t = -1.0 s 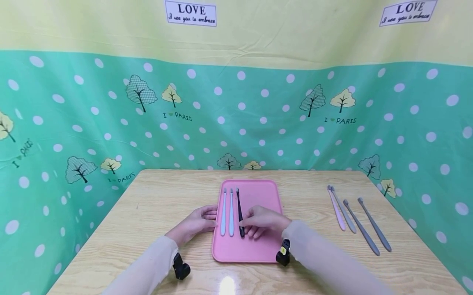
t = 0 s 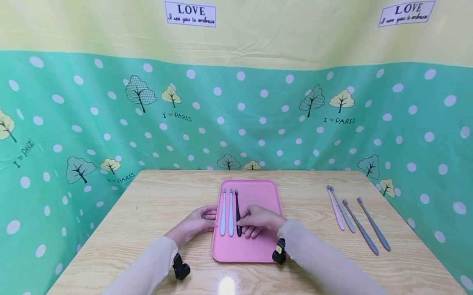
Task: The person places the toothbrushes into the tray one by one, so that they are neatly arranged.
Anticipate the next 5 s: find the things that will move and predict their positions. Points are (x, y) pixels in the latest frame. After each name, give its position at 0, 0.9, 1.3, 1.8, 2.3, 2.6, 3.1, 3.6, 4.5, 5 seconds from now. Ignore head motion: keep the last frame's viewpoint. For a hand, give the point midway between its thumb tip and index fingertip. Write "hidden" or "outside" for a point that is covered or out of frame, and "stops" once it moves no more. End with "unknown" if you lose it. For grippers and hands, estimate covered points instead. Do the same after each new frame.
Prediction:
right hand: (236, 224) (236, 223) (236, 223) (238, 222) (245, 217) (254, 216) (268, 216) (288, 214) (328, 212) (337, 215)

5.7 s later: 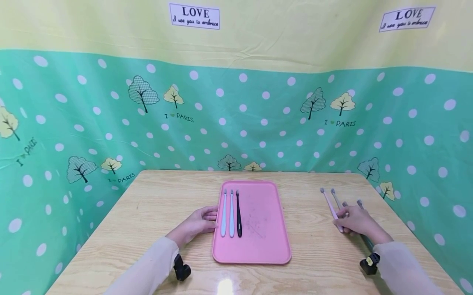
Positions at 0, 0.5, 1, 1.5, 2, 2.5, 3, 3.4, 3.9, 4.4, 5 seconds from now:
pale pink toothbrush: (331, 209) (332, 211) (329, 211) (324, 209) (313, 205) (299, 202) (282, 203) (271, 204) (261, 208) (251, 210) (249, 213)
right hand: (336, 222) (335, 224) (332, 224) (327, 222) (314, 219) (299, 216) (281, 217) (270, 219) (260, 223) (251, 227) (248, 229)

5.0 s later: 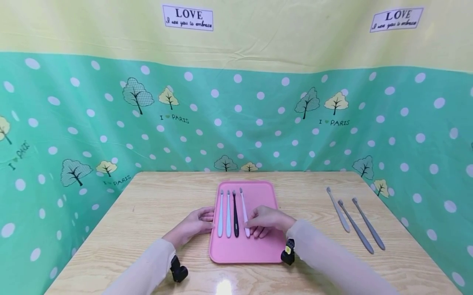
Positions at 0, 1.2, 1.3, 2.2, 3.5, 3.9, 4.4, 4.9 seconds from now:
right hand: (244, 228) (242, 226) (243, 225) (243, 224) (263, 217) (279, 212) (306, 208) (327, 210)

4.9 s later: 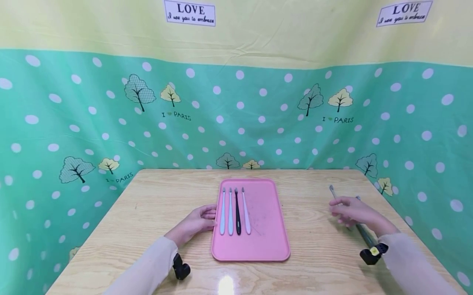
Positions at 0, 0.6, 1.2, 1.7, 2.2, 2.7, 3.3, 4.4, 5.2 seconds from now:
light gray toothbrush: (337, 201) (342, 209) (338, 208) (336, 208) (326, 205) (306, 202) (284, 205) (258, 209) (253, 211)
right hand: (330, 208) (344, 213) (341, 217) (338, 219) (329, 217) (307, 216) (284, 218) (257, 223) (252, 224)

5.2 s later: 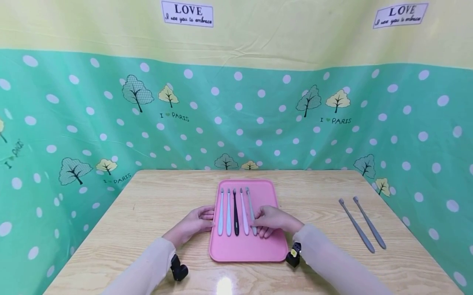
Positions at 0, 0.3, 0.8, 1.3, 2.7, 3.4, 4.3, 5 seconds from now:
right hand: (250, 225) (249, 225) (250, 223) (250, 222) (278, 217) (320, 217) (359, 223) (363, 234)

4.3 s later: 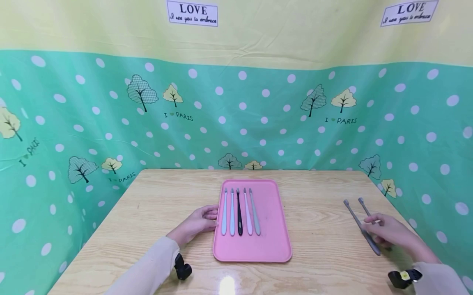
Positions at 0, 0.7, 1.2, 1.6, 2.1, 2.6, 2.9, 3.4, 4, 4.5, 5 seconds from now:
dark gray toothbrush: (361, 227) (362, 228) (361, 228) (360, 229) (349, 223) (335, 220) (323, 218) (301, 211) (280, 210) (269, 212) (263, 213)
right hand: (364, 225) (368, 235) (366, 240) (363, 242) (353, 236) (337, 233) (324, 231) (302, 224) (280, 222) (269, 224) (262, 226)

